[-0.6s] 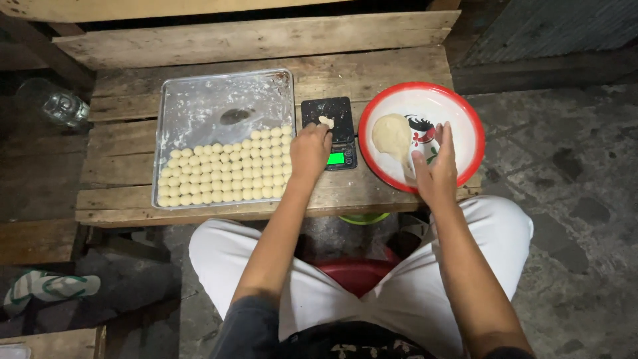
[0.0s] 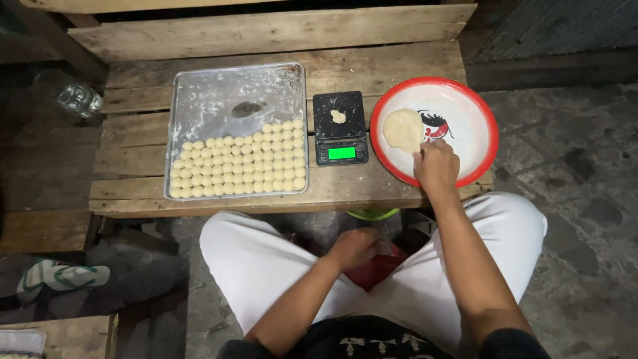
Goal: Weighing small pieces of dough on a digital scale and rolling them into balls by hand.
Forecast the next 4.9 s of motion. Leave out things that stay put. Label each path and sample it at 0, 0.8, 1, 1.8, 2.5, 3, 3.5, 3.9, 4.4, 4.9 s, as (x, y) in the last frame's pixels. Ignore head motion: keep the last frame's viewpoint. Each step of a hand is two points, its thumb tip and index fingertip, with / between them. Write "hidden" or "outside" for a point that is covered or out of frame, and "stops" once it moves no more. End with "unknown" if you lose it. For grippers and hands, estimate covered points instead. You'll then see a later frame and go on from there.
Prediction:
left hand: (380, 244)/(382, 240) (406, 210)/(405, 175) (407, 209)/(406, 175) (352, 130)/(350, 129) (352, 176)/(351, 167) (356, 242)/(354, 232) (345, 192)/(343, 185) (343, 118)/(338, 99) (407, 183)/(414, 160) (399, 244)/(408, 219)
right hand: (415, 155)/(421, 148) (438, 149)/(441, 138) (449, 142)/(448, 127) (400, 158)/(425, 123) (420, 152)/(432, 137) (417, 159)/(420, 156) (433, 153)/(435, 149) (430, 156)/(435, 148) (422, 158)/(426, 157) (390, 132)/(385, 134)

